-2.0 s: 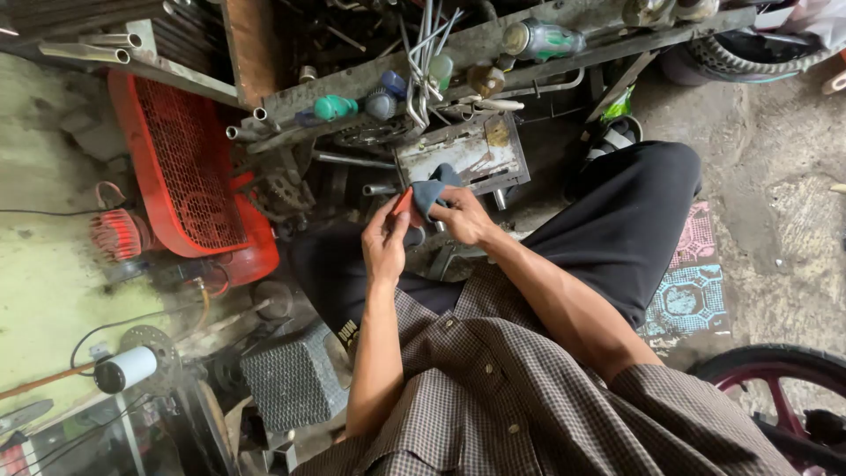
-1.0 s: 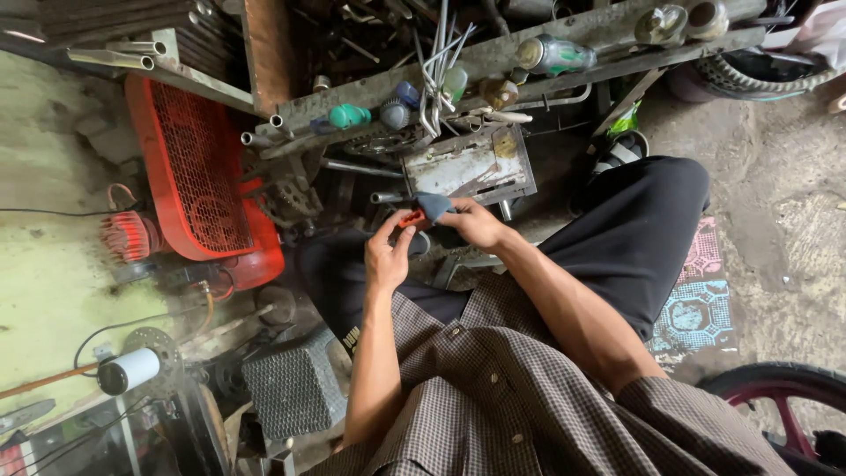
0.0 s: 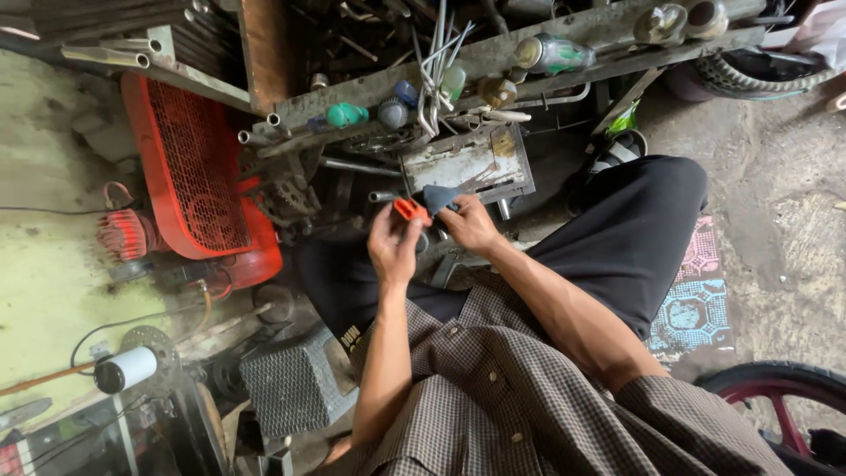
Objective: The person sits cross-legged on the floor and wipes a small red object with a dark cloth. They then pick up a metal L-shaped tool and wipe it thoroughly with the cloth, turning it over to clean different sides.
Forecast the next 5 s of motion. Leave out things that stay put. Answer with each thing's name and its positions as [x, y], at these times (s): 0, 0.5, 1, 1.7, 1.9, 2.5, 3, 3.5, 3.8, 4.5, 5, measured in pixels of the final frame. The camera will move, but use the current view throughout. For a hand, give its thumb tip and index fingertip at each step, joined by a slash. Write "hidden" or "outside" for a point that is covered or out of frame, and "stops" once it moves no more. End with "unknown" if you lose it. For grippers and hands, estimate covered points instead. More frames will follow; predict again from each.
small red plastic casing: [411, 212] [422, 214] [414, 216] [418, 218] [430, 215] [409, 222] [431, 226] [407, 217] [404, 220] [404, 227] [413, 226]
dark blue-grey cloth: [439, 200] [438, 203] [431, 207] [440, 196] [448, 188] [434, 202] [437, 199] [429, 208] [426, 213] [428, 214] [434, 208]
left hand: [419, 221]/[406, 202] [436, 232]/[412, 199] [426, 232]/[404, 198] [429, 227]/[420, 203] [428, 227]/[426, 206] [413, 230]/[399, 219] [436, 234]/[427, 225] [407, 222]/[398, 215] [407, 221]/[395, 220] [411, 232]/[395, 228] [416, 232]/[415, 221]
right hand: [434, 206]/[429, 210] [437, 210]/[428, 203] [431, 215]/[423, 212] [437, 206]/[434, 192] [448, 191]/[440, 196] [434, 209]/[426, 206] [438, 202]/[431, 201] [428, 217]/[422, 220] [429, 220]/[425, 224] [425, 218]/[414, 209] [429, 208]/[426, 220]

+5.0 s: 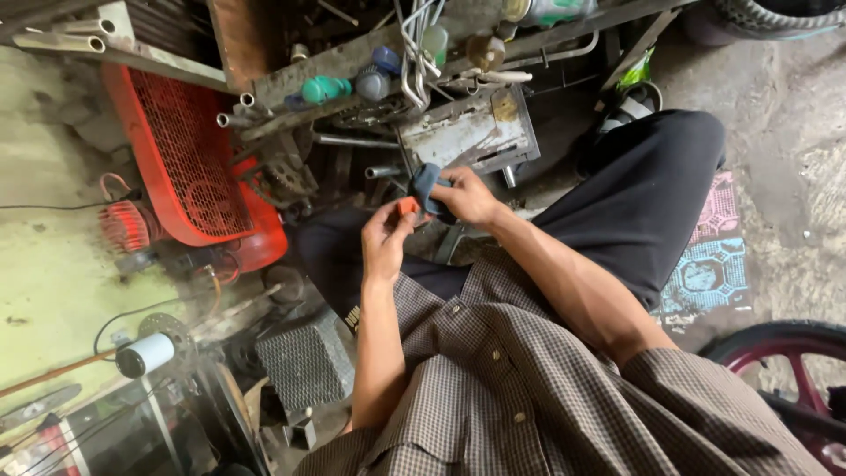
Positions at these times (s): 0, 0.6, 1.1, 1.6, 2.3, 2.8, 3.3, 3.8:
small red plastic casing: [407, 206] [402, 198] [408, 203] [398, 204] [393, 212] [396, 207] [390, 240] [394, 249]
dark blue-grey cloth: [428, 186] [427, 187] [431, 179] [426, 190] [422, 207] [427, 208] [415, 233] [416, 238]
left hand: [411, 213]/[409, 200] [390, 203]/[381, 179] [419, 215]/[398, 182] [407, 218]/[387, 186] [402, 227]/[388, 193] [399, 227]/[387, 190] [399, 258]/[395, 237] [399, 268]/[405, 241]
right hand: [423, 187]/[420, 199] [421, 199]/[415, 200] [420, 193]/[422, 188] [424, 203]/[425, 210] [422, 191]/[403, 192] [430, 204]/[407, 185] [419, 246]/[406, 219] [418, 254]/[415, 218]

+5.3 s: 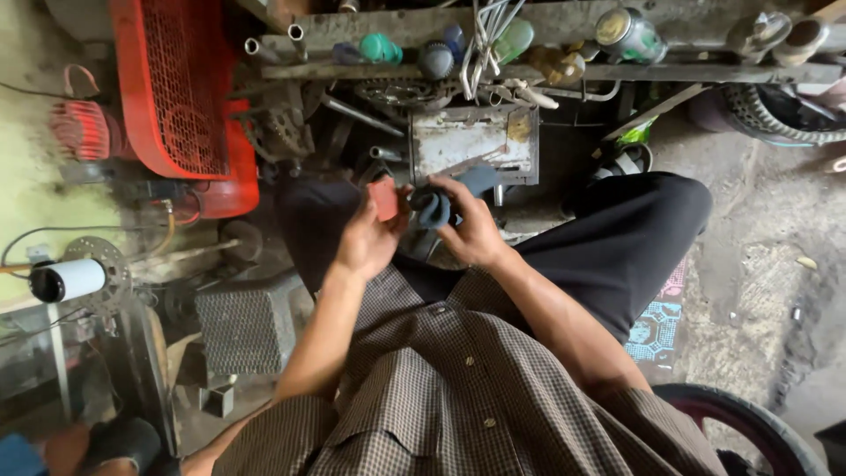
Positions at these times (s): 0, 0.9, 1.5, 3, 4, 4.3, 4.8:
small red plastic casing: [383, 198] [395, 190] [425, 192] [426, 205] [436, 217] [409, 191] [403, 196]
dark blue-grey cloth: [431, 208] [445, 187] [450, 185] [451, 186] [450, 185] [437, 191] [436, 202]
left hand: [371, 204]/[387, 181] [379, 196]/[391, 177] [437, 208]/[432, 186] [427, 215]/[428, 204] [420, 217]/[439, 214] [405, 205]/[397, 170] [397, 202]/[402, 184]
right hand: [435, 222]/[435, 178] [449, 200]/[449, 165] [450, 189]/[451, 159] [446, 184]/[449, 167] [451, 184]/[445, 163] [433, 202]/[435, 168] [430, 202]/[430, 182]

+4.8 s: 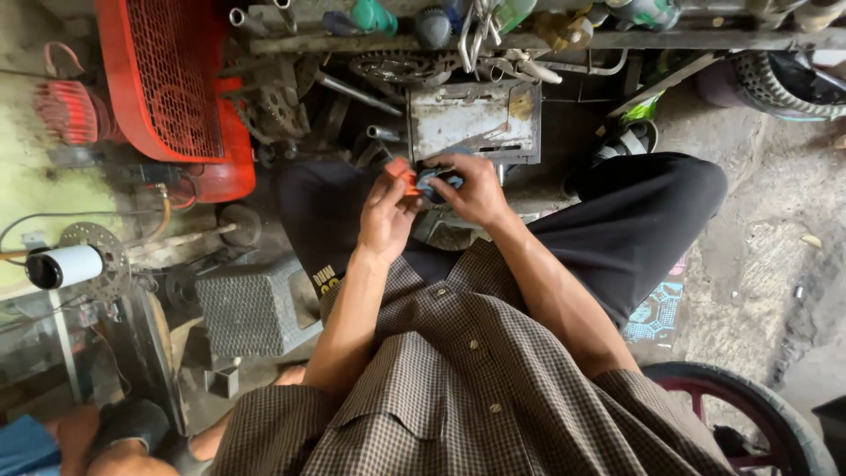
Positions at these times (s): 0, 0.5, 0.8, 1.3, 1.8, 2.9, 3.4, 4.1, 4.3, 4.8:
small red plastic casing: [402, 176] [401, 173] [406, 172] [406, 182] [410, 185] [416, 178] [427, 184] [410, 182] [412, 191] [424, 179]
left hand: [396, 182]/[401, 164] [386, 179]/[396, 155] [401, 189]/[402, 156] [395, 174]/[398, 164] [420, 189]/[405, 159] [429, 187]/[411, 159] [420, 181]/[424, 165] [418, 190]/[413, 182] [402, 186]/[417, 181] [425, 185]/[427, 170]
right hand: [430, 182]/[429, 161] [437, 178]/[437, 162] [441, 175]/[441, 167] [434, 187]/[434, 172] [433, 186]/[441, 162] [438, 177]/[446, 163] [454, 161]/[456, 167] [427, 181]/[438, 165] [431, 174]/[441, 161] [440, 164]/[452, 167]

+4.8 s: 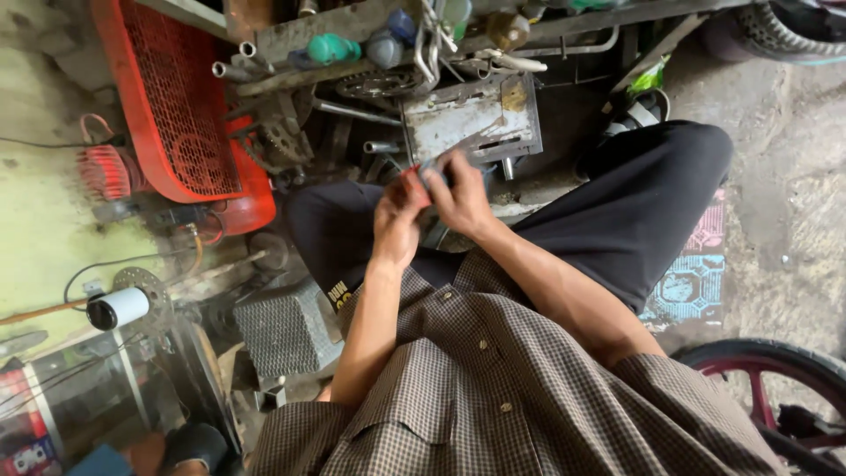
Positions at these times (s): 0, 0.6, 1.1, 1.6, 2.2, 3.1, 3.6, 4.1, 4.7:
small red plastic casing: [415, 188] [415, 186] [409, 191] [392, 179] [411, 190] [404, 187] [400, 191] [403, 189] [412, 186]
dark blue-grey cloth: [431, 176] [442, 158] [432, 179] [417, 191] [434, 174] [427, 190] [433, 171] [426, 182] [431, 163]
left hand: [416, 194]/[418, 178] [415, 202]/[411, 179] [418, 203]/[408, 178] [392, 192]/[384, 169] [403, 201]/[402, 178] [395, 185]/[412, 182] [381, 189]/[400, 180] [392, 189]/[402, 178] [411, 193]/[404, 181]
right hand: [427, 171]/[440, 172] [436, 152]/[447, 156] [423, 177]/[435, 176] [414, 193]/[422, 192] [427, 165]/[441, 167] [413, 195]/[428, 184] [432, 167]/[441, 170] [420, 189]/[427, 176] [435, 165]/[434, 165]

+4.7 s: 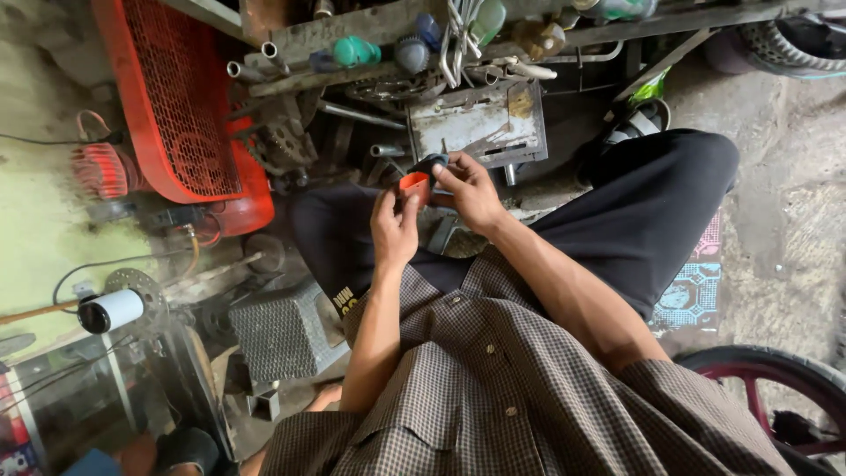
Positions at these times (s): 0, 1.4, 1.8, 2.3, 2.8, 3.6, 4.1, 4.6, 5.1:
small red plastic casing: [415, 188] [412, 200] [407, 192] [399, 201] [405, 203] [385, 211] [399, 195] [403, 202] [388, 196]
dark blue-grey cloth: [434, 165] [427, 181] [437, 180] [425, 182] [419, 195] [435, 183] [427, 199] [427, 188] [429, 181]
left hand: [413, 194]/[407, 182] [412, 207]/[404, 201] [413, 199]/[398, 191] [390, 203]/[385, 191] [398, 200]/[402, 187] [378, 224]/[388, 195] [418, 211]/[389, 184] [412, 219]/[378, 177] [400, 217]/[350, 174]
right hand: [439, 167]/[436, 167] [435, 179]/[433, 183] [443, 173]/[444, 178] [438, 172]/[435, 171] [420, 202]/[424, 200] [433, 190]/[423, 177] [431, 191]/[416, 197] [438, 181]/[426, 189] [449, 170]/[434, 153]

